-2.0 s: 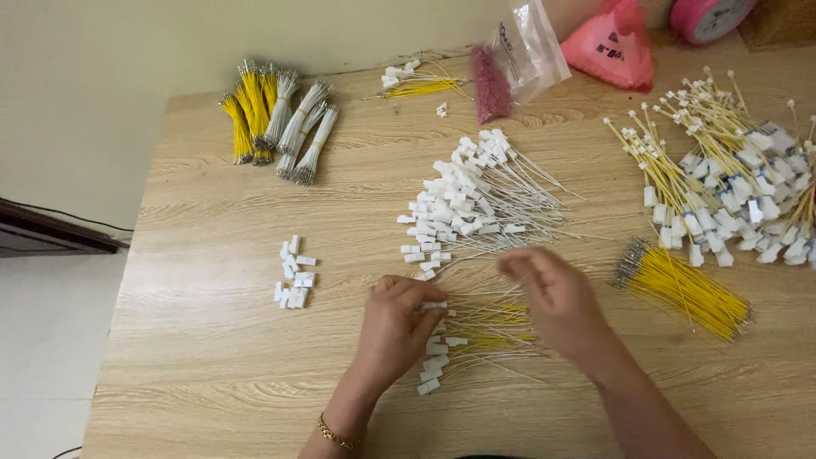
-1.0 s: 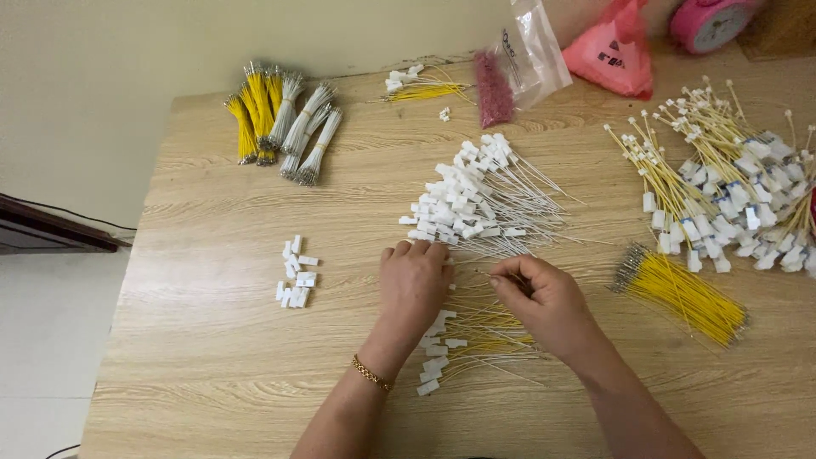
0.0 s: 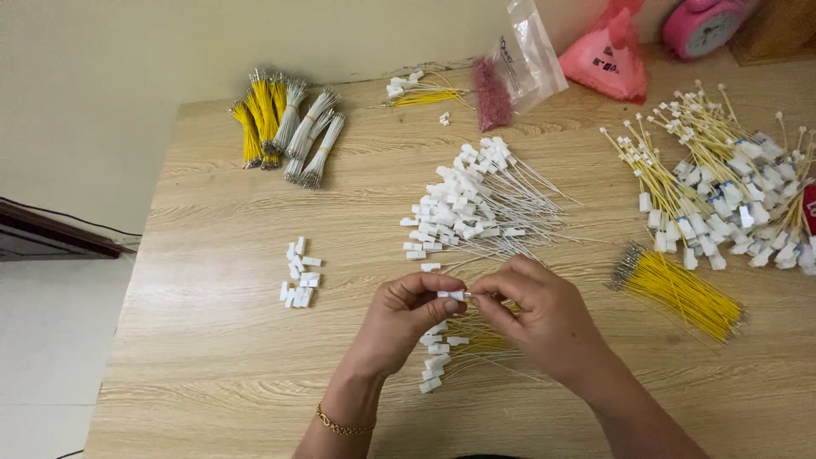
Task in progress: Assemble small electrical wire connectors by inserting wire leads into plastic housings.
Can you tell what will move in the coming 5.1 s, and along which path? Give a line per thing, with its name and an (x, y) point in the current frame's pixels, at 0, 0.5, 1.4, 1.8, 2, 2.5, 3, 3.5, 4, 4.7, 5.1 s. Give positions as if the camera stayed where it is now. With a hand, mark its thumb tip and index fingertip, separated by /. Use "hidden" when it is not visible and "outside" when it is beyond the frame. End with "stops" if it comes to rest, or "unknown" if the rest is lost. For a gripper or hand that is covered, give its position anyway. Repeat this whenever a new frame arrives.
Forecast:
white connector with white wire: (431, 266) (431, 266) (426, 267) (428, 275) (416, 273) (442, 287) (442, 288) (446, 290) (461, 293) stops
yellow wire lead: hidden hidden (494, 284) (485, 290) (487, 289) (487, 293) (481, 290) (474, 297) (479, 293) (503, 303) (503, 303)
left hand: (452, 304)/(457, 290) (454, 300)/(459, 289) (431, 271)/(425, 265) (431, 280)/(423, 271) (422, 277)/(421, 265) (437, 292)/(445, 282) (433, 288)/(436, 269) (435, 288)/(438, 271) (452, 295)/(451, 286) (438, 295)/(437, 282) (441, 270)/(432, 261)
right hand: (478, 304)/(478, 291) (477, 301)/(482, 295) (484, 291)/(484, 269) (478, 296)/(479, 292) (480, 293)/(477, 285) (477, 300)/(476, 294) (478, 297)/(481, 291) (474, 300)/(473, 293) (476, 296)/(481, 290) (674, 246)/(684, 245) (654, 247)/(672, 250)

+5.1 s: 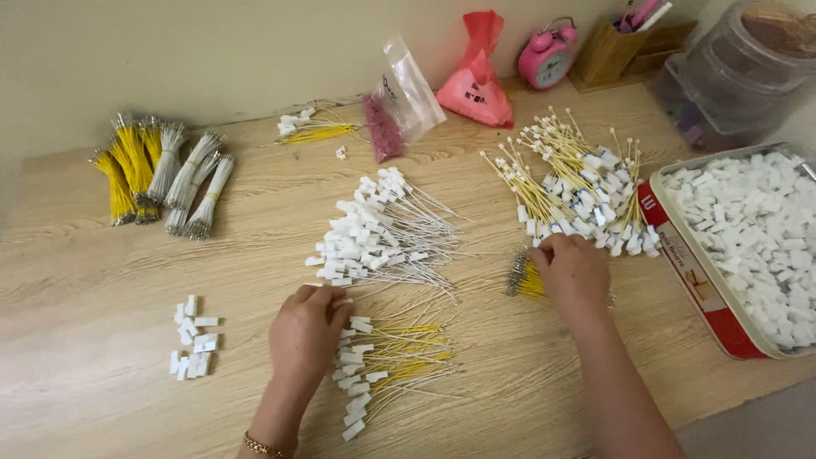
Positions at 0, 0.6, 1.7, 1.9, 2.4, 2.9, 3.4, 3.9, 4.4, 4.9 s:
bunch of assembled connectors with yellow and white wires: (385, 366) (385, 366) (385, 366) (385, 366) (385, 366) (385, 366) (385, 366) (375, 364) (301, 398) (124, 407)
small pile of loose white plastic housings: (192, 339) (192, 339) (192, 339) (192, 339) (192, 339) (192, 339) (192, 339) (200, 323) (229, 252) (233, 243)
white connector with white wire: (342, 301) (335, 293) (363, 319) (362, 318) (363, 318) (365, 323) (361, 323) (359, 320) hidden hidden
yellow wire lead: hidden (532, 251) (380, 319) (380, 316) (384, 316) (379, 321) (378, 322) hidden hidden hidden
left hand: (347, 304)/(338, 295) (339, 297)/(334, 288) (355, 321)/(361, 311) (354, 319)/(360, 310) (355, 320)/(359, 310) (357, 322)/(361, 316) (358, 328)/(361, 317) (256, 330)/(180, 301) (259, 265)/(239, 243) (270, 257)/(249, 233)
right hand: (532, 251)/(547, 252) (536, 249)/(543, 249) (384, 321)/(390, 315) (385, 320)/(386, 317) (387, 322)/(391, 315) (375, 325)/(381, 321) (378, 327)/(380, 322) (384, 415)/(364, 319) (331, 395)/(300, 380) (155, 419)/(140, 393)

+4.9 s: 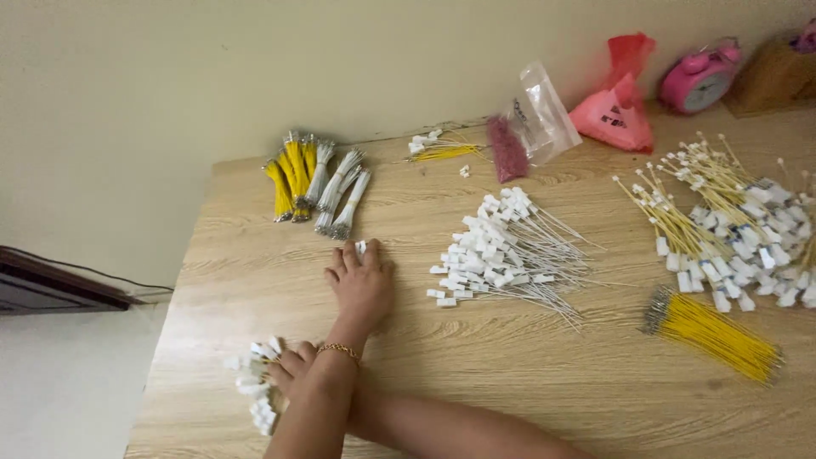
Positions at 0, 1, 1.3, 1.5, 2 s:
bunch of assembled connectors with yellow and white wires: (265, 380) (295, 357) stops
white connector with white wire: hidden (481, 280) (485, 287) (489, 287) (499, 305)
yellow wire lead: hidden hidden hidden (726, 303) (580, 310)
left hand: (391, 266)/(373, 242) (481, 288)/(480, 271) (487, 293)/(484, 279) (489, 291)/(487, 277) (501, 310)/(502, 299)
right hand: (287, 396)/(277, 370) (686, 350)/(704, 329) (699, 337)/(709, 335) (738, 318)/(738, 308) (567, 320)/(565, 315)

